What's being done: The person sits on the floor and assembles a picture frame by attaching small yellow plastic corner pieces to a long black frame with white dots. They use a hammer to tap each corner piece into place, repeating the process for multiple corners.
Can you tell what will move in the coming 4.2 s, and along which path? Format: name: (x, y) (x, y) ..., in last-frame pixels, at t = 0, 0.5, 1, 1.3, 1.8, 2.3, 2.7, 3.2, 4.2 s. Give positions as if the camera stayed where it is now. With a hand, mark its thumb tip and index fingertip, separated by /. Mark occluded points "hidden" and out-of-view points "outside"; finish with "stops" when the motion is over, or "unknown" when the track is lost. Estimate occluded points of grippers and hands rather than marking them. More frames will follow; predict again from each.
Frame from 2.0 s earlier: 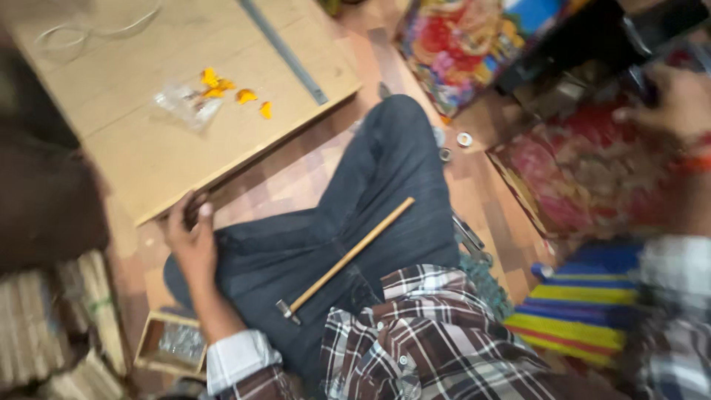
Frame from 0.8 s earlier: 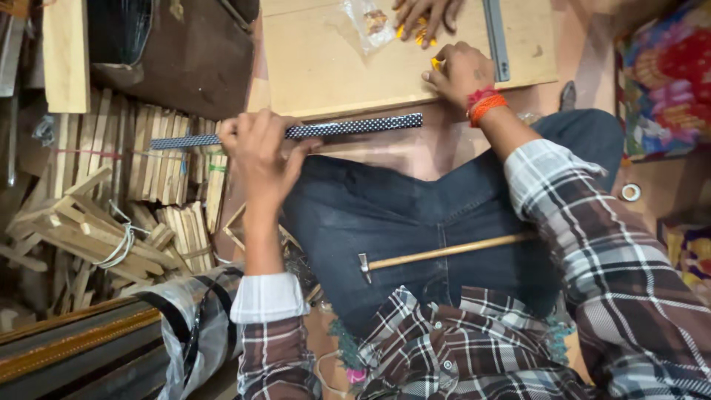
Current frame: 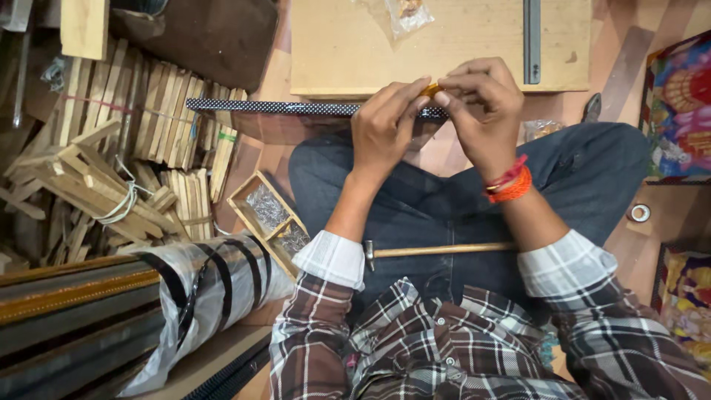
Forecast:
hammer with wooden handle: (444, 250) (444, 250) (444, 250) (444, 250) (444, 250) (444, 250) (444, 250) (444, 250) (473, 181)
yellow plastic corner piece: (432, 88) (433, 89) (430, 97) (445, 107) (438, 104) (436, 107) (437, 108) (438, 114) (431, 114)
left hand: (425, 98)/(427, 77) (416, 103)/(428, 75) (420, 100)/(430, 85) (370, 109)/(368, 89) (272, 196)/(270, 191) (270, 197)/(268, 193) (306, 152)/(303, 142) (427, 116)/(430, 105) (427, 112)/(422, 106)
right hand: (440, 94)/(446, 83) (439, 98)/(447, 78) (437, 101)/(443, 93) (454, 111)/(457, 103) (449, 111)/(452, 104) (445, 114)/(450, 109) (445, 113)/(450, 108) (448, 161)/(448, 132) (476, 231)/(479, 200)

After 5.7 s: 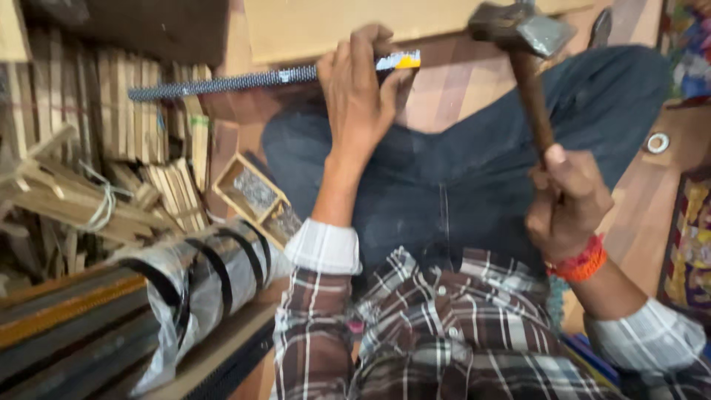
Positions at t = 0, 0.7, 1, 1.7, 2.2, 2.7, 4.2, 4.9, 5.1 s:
picture frame with black white-dotted border: (276, 88) (274, 86) (275, 87) (432, 33) (421, 50) (416, 53) (450, 68) (452, 52) (456, 43)
hammer with wooden handle: (540, 128) (478, 107) (490, 120) hidden hidden hidden (408, 95) (421, 66) (427, 63)
yellow plastic corner piece: (408, 62) (409, 60) (410, 57) (282, 30) hidden hidden (292, 70) (298, 53) (312, 43)
left hand: (402, 68)/(384, 28) (412, 71)/(401, 37) (426, 64)/(406, 44) (296, 26)/(295, 16) (257, 111)/(245, 109) (267, 173)/(261, 166) (309, 69)/(304, 58) (317, 50)/(279, 16) (334, 42)/(321, 23)
right hand: (541, 167)/(528, 132) (514, 157)/(504, 122) (514, 177)/(516, 140) (387, 58)/(381, 22) (355, 36)/(368, 12) (353, 37)/(370, 5) (514, 143)/(474, 108) (528, 127)/(485, 92) (527, 132)/(491, 85)

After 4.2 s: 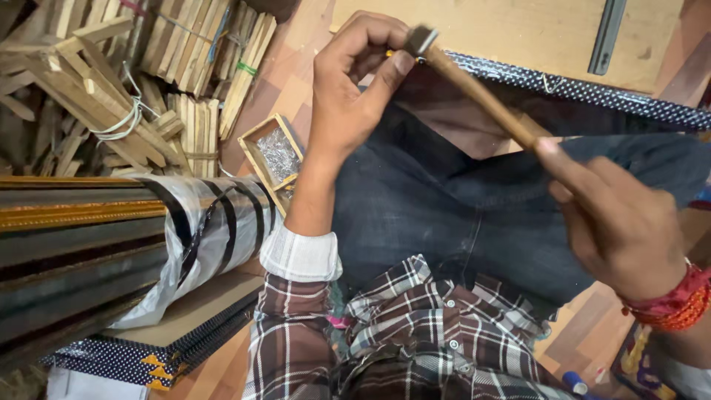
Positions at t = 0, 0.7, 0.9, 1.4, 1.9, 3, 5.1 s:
picture frame with black white-dotted border: (544, 102) (546, 89) (547, 83) (555, 77) (551, 74) (371, 43) (375, 53)
hammer with wooden handle: (500, 113) (540, 95) (536, 94) (634, 96) (525, 86) (466, 243) (481, 245)
yellow plastic corner piece: (390, 52) (398, 39) (410, 34) (415, 25) (414, 28) hidden (247, 10)
left hand: (408, 57)/(406, 45) (420, 42)/outside (434, 41)/(424, 20) (436, 40)/(421, 14) (438, 39)/(420, 11) outside (447, 39)/(431, 37)
right hand: (570, 189)/(555, 145) (596, 178)/(585, 133) (590, 183)/(586, 129) (640, 157)/(662, 89) (600, 161)/(585, 109) (499, 257)/(493, 239) outside

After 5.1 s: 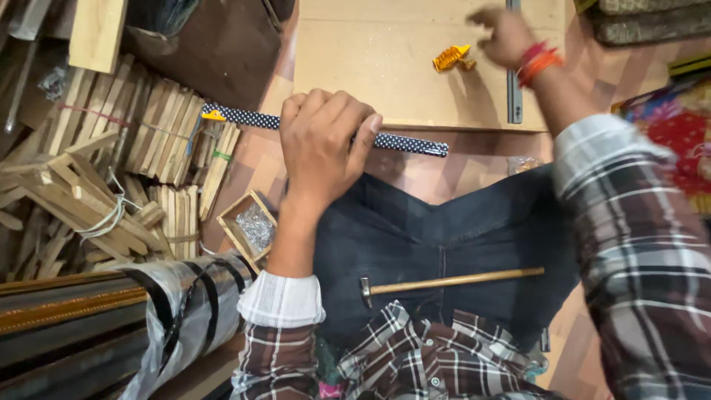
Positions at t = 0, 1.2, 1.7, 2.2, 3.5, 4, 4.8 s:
picture frame with black white-dotted border: (324, 133) (331, 118) (330, 117) (326, 111) (337, 105) (332, 112) (339, 121)
yellow plastic corner piece: (213, 116) (222, 79) (222, 82) (222, 75) (226, 52) (223, 58) (219, 70)
yellow plastic corner piece: hidden (443, 72) (440, 77) (437, 86) (440, 83) (427, 89) (422, 95)
left hand: (380, 116)/(368, 116) (427, 87)/(438, 56) (415, 95)/(435, 62) (417, 96)/(437, 69) (263, 209)/(255, 195) (267, 219)/(266, 212) (253, 146)/(250, 140)
right hand: (468, 36)/(465, 8) (449, 85)/(457, 69) (444, 85)/(450, 75) (439, 90)/(448, 80) (451, 92)/(458, 88) (438, 98)/(443, 90) (433, 101)/(437, 97)

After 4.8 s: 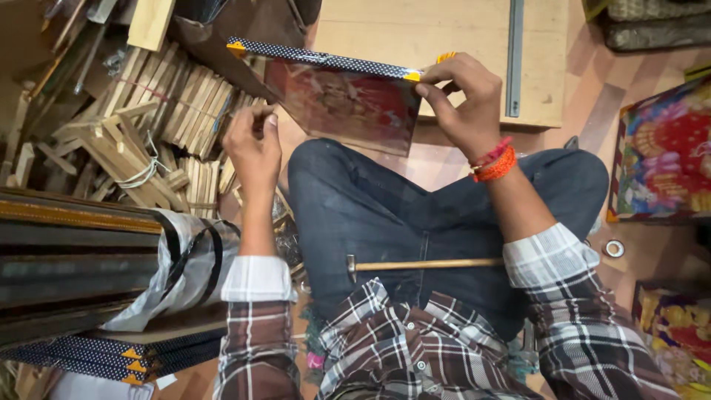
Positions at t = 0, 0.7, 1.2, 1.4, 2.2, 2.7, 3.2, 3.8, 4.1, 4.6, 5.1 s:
picture frame with black white-dotted border: (337, 98) (379, 89) (370, 94) (353, 94) (336, 93) (324, 80) stops
hammer with wooden handle: (431, 264) (431, 264) (431, 264) (431, 264) (431, 264) (431, 264) (469, 202) (496, 127) (483, 133) (550, 132) (506, 104)
yellow plastic corner piece: (412, 77) (472, 58) (462, 63) (445, 71) (424, 82) (423, 89) (423, 85) (425, 92) (423, 89) (418, 84) (418, 83)
left hand: (265, 124)/(263, 118) (259, 165)/(258, 164) (282, 204)/(283, 193) (275, 201)/(274, 196) (299, 136)/(298, 126) (413, 89)/(413, 78) (416, 83)/(413, 73) (417, 87)/(413, 79) (404, 92)/(407, 48) (414, 93)/(403, 45) (414, 94)/(401, 48)
right hand: (422, 83)/(425, 78) (485, 85)/(489, 68) (476, 83)/(484, 71) (455, 78)/(464, 77) (434, 90)/(439, 86) (441, 130)/(446, 103) (504, 241)/(499, 212) (565, 189)/(547, 155) (561, 195)/(539, 158) (564, 187)/(552, 140) (554, 182)/(526, 136)

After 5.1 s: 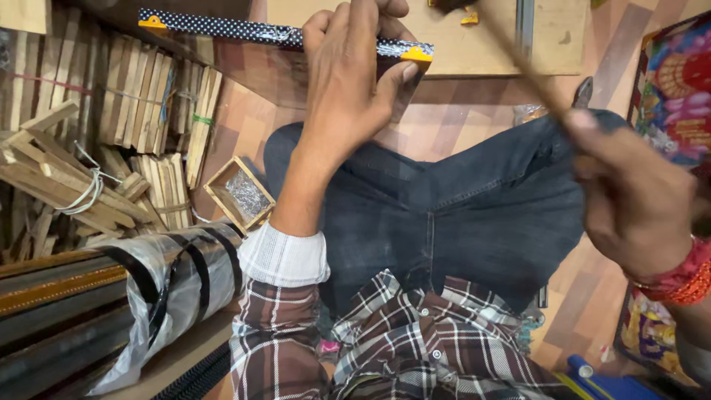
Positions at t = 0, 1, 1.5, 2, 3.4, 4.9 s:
picture frame with black white-dotted border: (287, 58) (284, 58) (441, 98) (453, 103) stops
hammer with wooden handle: (535, 82) (550, 114) (352, 56) (321, 48) (322, 49) (389, 134)
yellow plastic corner piece: (152, 22) (143, 44) hidden hidden hidden hidden
yellow plastic corner piece: (417, 54) (409, 42) (354, 66) (318, 81) (318, 82) (315, 90)
left hand: (410, 67)/(393, 10) (428, 53)/(403, 19) (317, 75)/(314, 69) (263, 173)/(260, 168) (267, 188)/(267, 182) (325, 88)/(323, 80)
right hand: (584, 167)/(557, 120) (553, 178)/(565, 127) (354, 111)/(357, 84) (332, 87)/(334, 74) (332, 88)/(334, 74) (461, 175)/(431, 148)

